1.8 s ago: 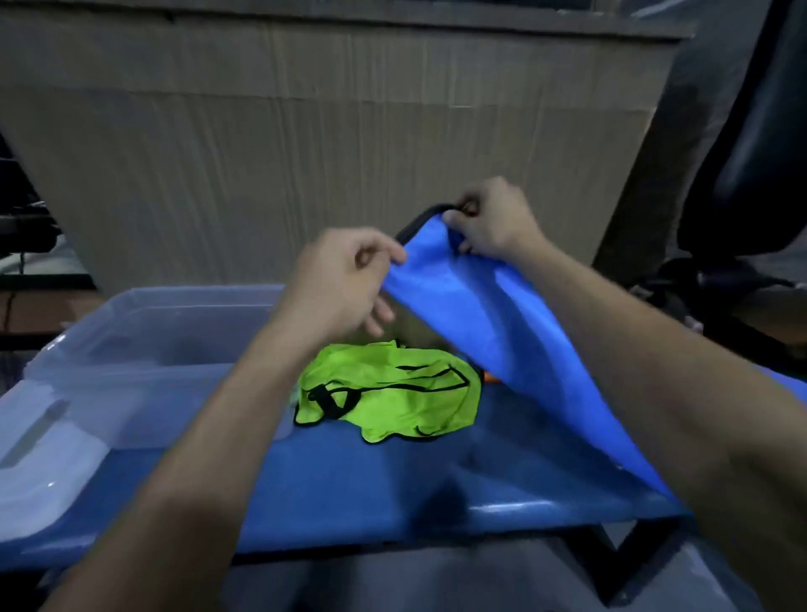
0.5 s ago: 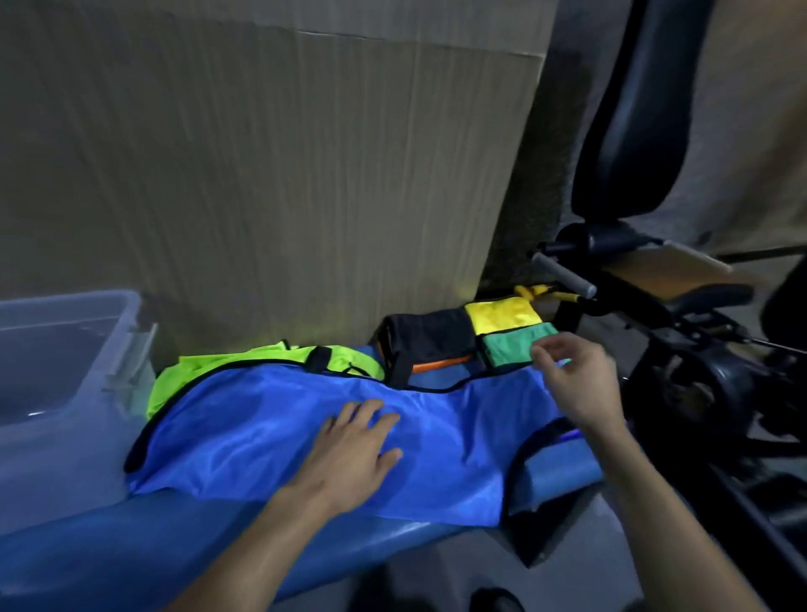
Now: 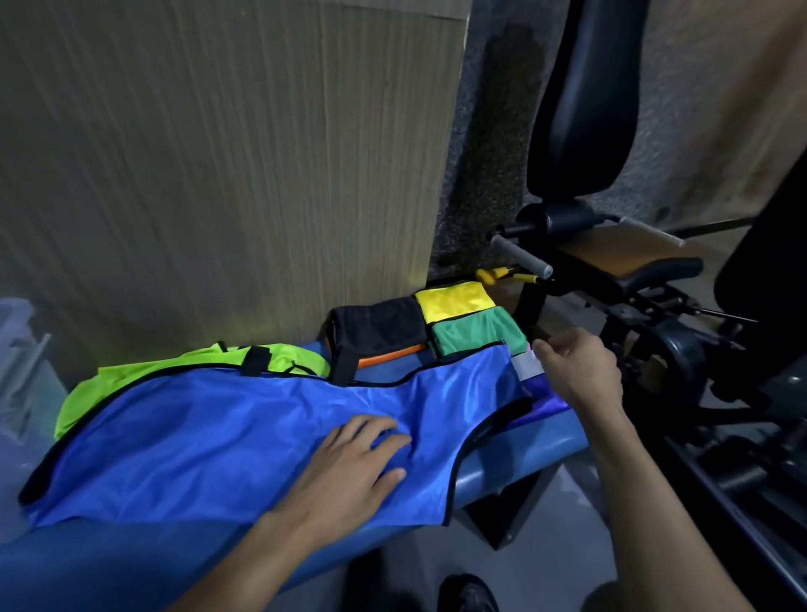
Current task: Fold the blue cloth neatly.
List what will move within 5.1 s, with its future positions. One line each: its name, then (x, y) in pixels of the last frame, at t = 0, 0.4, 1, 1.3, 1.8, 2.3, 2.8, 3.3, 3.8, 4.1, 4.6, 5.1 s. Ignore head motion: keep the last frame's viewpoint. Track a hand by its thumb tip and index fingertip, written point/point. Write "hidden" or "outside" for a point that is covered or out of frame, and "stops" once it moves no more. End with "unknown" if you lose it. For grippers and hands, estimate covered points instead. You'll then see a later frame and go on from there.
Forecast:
blue cloth with black trim: (296, 442) (298, 444) (294, 447) (296, 439) (306, 434) (300, 433) (298, 432) (283, 437) (291, 435) (294, 436) (299, 432) (314, 446)
left hand: (401, 471)/(408, 442) (426, 457)/(429, 427) (430, 450)/(434, 429) (453, 350)/(452, 324) (490, 350)/(485, 349) (493, 352)/(496, 352) (504, 350)/(504, 350) (453, 366)/(444, 364) (433, 382)/(432, 377) (431, 382)/(433, 382) (425, 361)/(424, 353) (350, 408)/(348, 402)
right hand: (535, 341)/(544, 352) (524, 340)/(509, 373) (500, 363)/(514, 369) (494, 340)/(503, 345) (525, 338)/(528, 359) (496, 347)/(502, 366) (506, 332)/(504, 359) (511, 358)/(511, 374) (507, 354)/(509, 372) (508, 355)/(507, 368) (522, 352)/(523, 367) (502, 346)/(515, 375)

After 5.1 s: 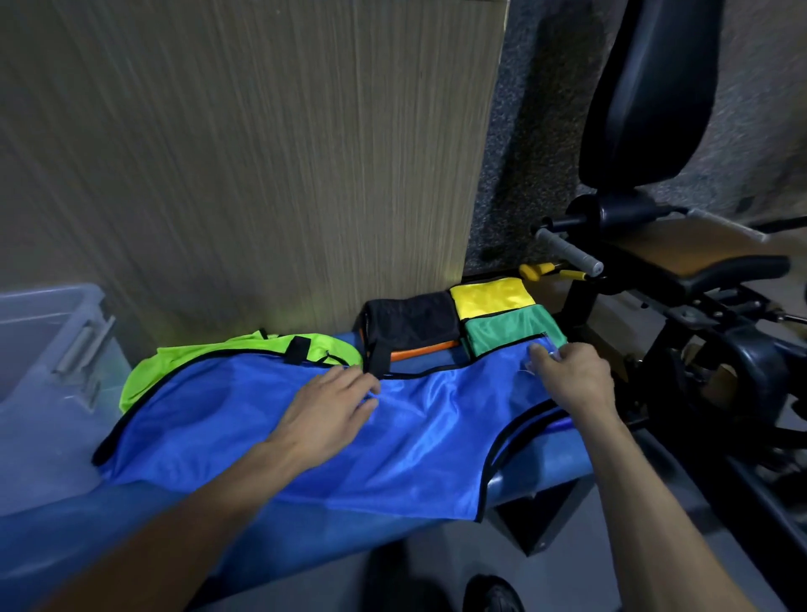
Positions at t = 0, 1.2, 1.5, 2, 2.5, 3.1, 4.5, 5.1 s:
blue cloth with black trim: (340, 435) (336, 437) (333, 437) (314, 437) (252, 438) (258, 437) (267, 427) (280, 422)
left hand: (376, 401)/(376, 395) (312, 386)/(309, 366) (320, 383)/(317, 350) (299, 377)/(309, 367) (217, 373)/(228, 365) (215, 374)/(215, 400) (163, 359)/(171, 374) (183, 352)/(174, 346)
right hand: (538, 348)/(550, 378) (516, 317)/(522, 339) (489, 314)/(495, 329) (415, 308)/(425, 325) (228, 339)/(235, 357) (223, 343)/(201, 365) (326, 372)/(335, 374) (353, 382)/(371, 371)

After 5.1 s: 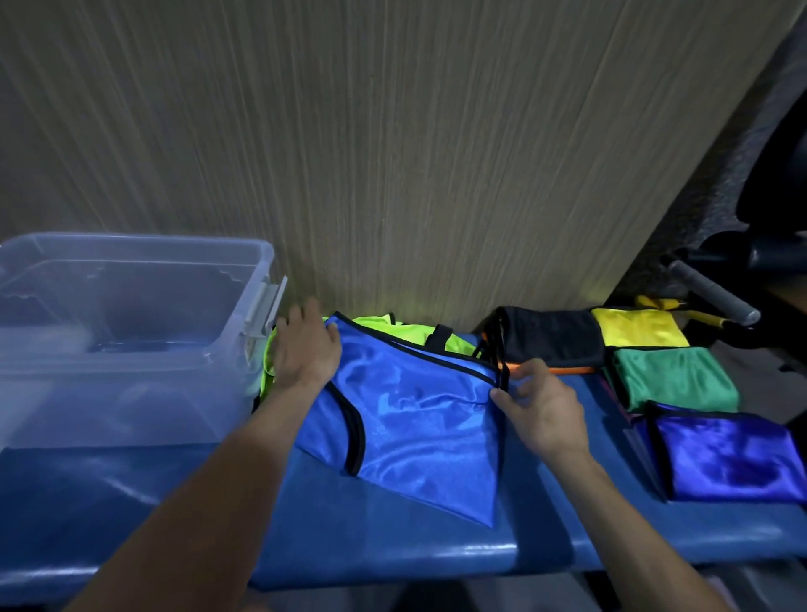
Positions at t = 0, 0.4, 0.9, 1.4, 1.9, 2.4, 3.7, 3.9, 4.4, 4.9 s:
blue cloth with black trim: (410, 414) (403, 420) (399, 412) (397, 413) (397, 414) (401, 417) (487, 452) (491, 459) stops
left hand: (325, 323)/(316, 315) (427, 380)/(421, 355) (457, 457)/(462, 391) (441, 439)/(434, 369) (405, 381)/(388, 336) (340, 354)/(335, 328) (340, 372)/(354, 341) (478, 407)/(484, 390) (518, 472)/(497, 412) (524, 472)/(522, 419)
right hand: (492, 391)/(513, 383) (482, 395)/(487, 382) (494, 363)/(492, 353) (500, 367)/(492, 357) (487, 357)/(505, 353) (480, 387)/(491, 410) (582, 415)/(600, 446) (574, 400)/(592, 441) (565, 408)/(588, 425) (511, 385)/(497, 351)

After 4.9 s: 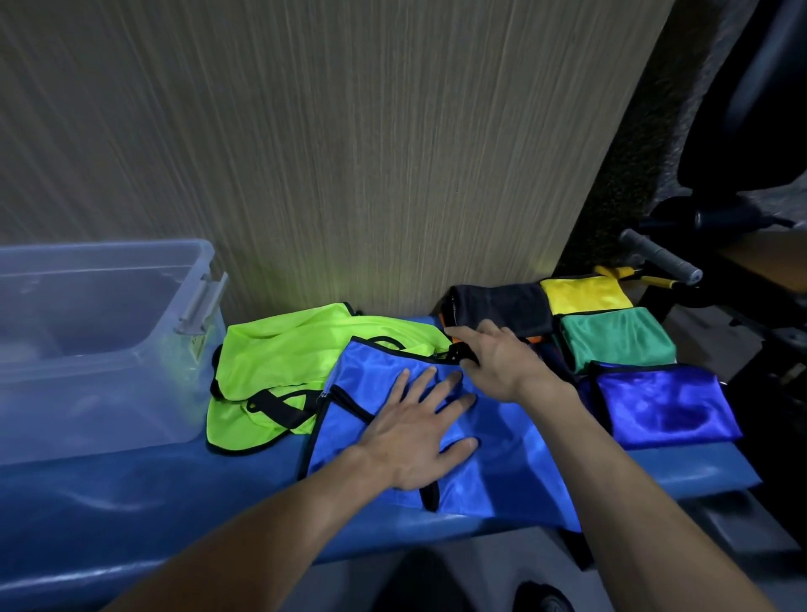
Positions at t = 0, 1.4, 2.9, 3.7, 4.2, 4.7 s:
blue cloth with black trim: (448, 435) (448, 430) (444, 431) (381, 428) (378, 414) (383, 417)
left hand: (475, 438)/(473, 390) (472, 438)/(474, 388) (484, 410)/(476, 354) (364, 353)/(367, 387) (357, 365)/(357, 353) (374, 512)/(373, 479)
right hand: (462, 359)/(448, 328) (469, 368)/(453, 330) (511, 396)/(525, 403) (358, 350)/(382, 333) (380, 511)/(381, 445) (385, 519)/(378, 462)

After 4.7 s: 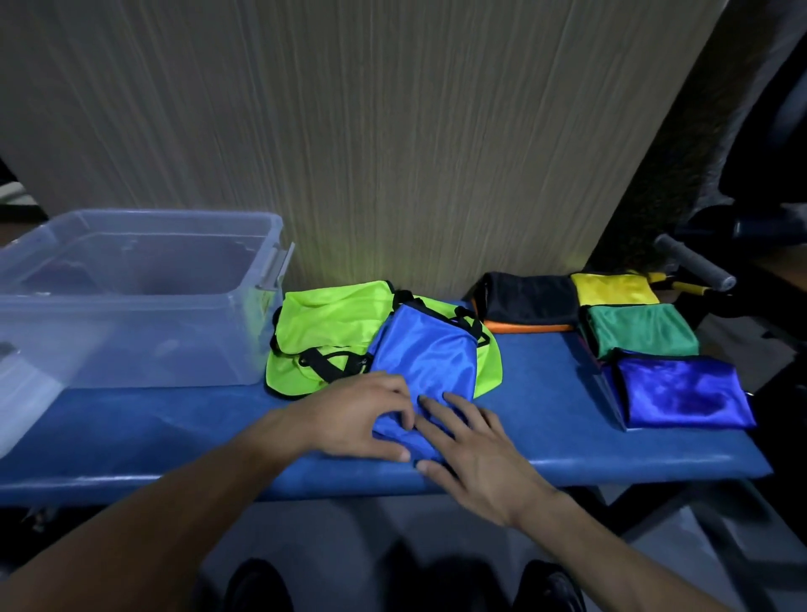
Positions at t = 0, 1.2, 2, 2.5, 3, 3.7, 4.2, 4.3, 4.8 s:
blue cloth with black trim: (422, 376) (427, 362) (411, 380) (405, 379) stops
left hand: (412, 451)/(411, 426) (384, 397)/(390, 386) (378, 313)/(356, 330) (424, 362)/(428, 359) (425, 415)/(424, 395) (422, 415)/(433, 412) (373, 464)/(354, 437) (369, 462)/(353, 438) (360, 477)/(351, 457)
right hand: (420, 461)/(415, 416) (465, 405)/(455, 401) (447, 386)/(458, 343) (460, 473)/(431, 434) (457, 459)/(445, 447) (443, 403)/(442, 390) (420, 416)/(404, 399) (411, 424)/(391, 389) (411, 441)/(384, 383)

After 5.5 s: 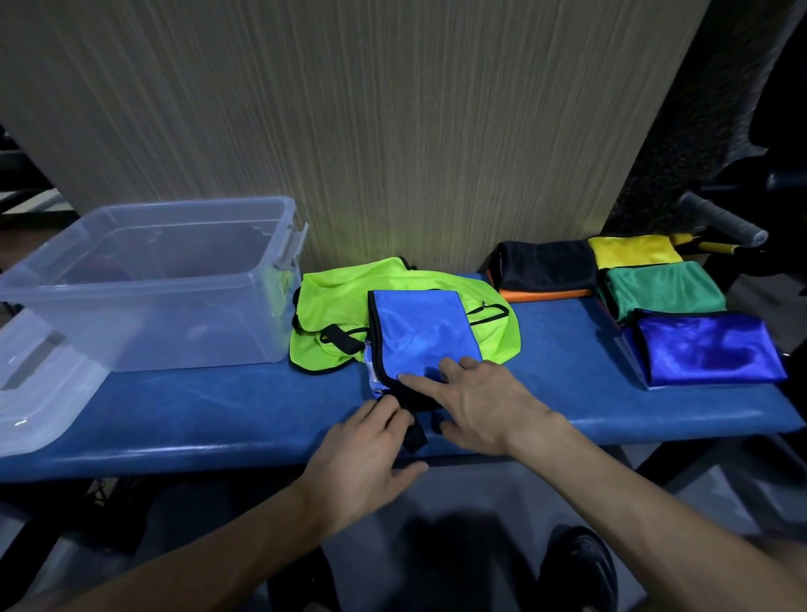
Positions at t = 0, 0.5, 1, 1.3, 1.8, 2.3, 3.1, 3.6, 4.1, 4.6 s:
blue cloth with black trim: (422, 346) (420, 345) (420, 350) (420, 350) (431, 379) (436, 376) (436, 376) (438, 374) (443, 375) (510, 340)
left hand: (424, 467)/(402, 437) (391, 390)/(410, 392) (387, 377)/(398, 380) (380, 418)/(396, 386) (395, 394)/(356, 408) (395, 343)/(370, 374) (417, 377)/(419, 341) (421, 380)/(420, 336) (443, 399)/(434, 346) (494, 377)/(495, 323)
right hand: (432, 410)/(399, 357) (431, 420)/(400, 379) (460, 436)/(442, 390) (460, 415)/(448, 380) (477, 398)/(470, 381) (473, 340)/(467, 351) (462, 331)/(482, 339) (464, 334)/(482, 352) (471, 332)/(483, 345) (526, 295)/(539, 296)

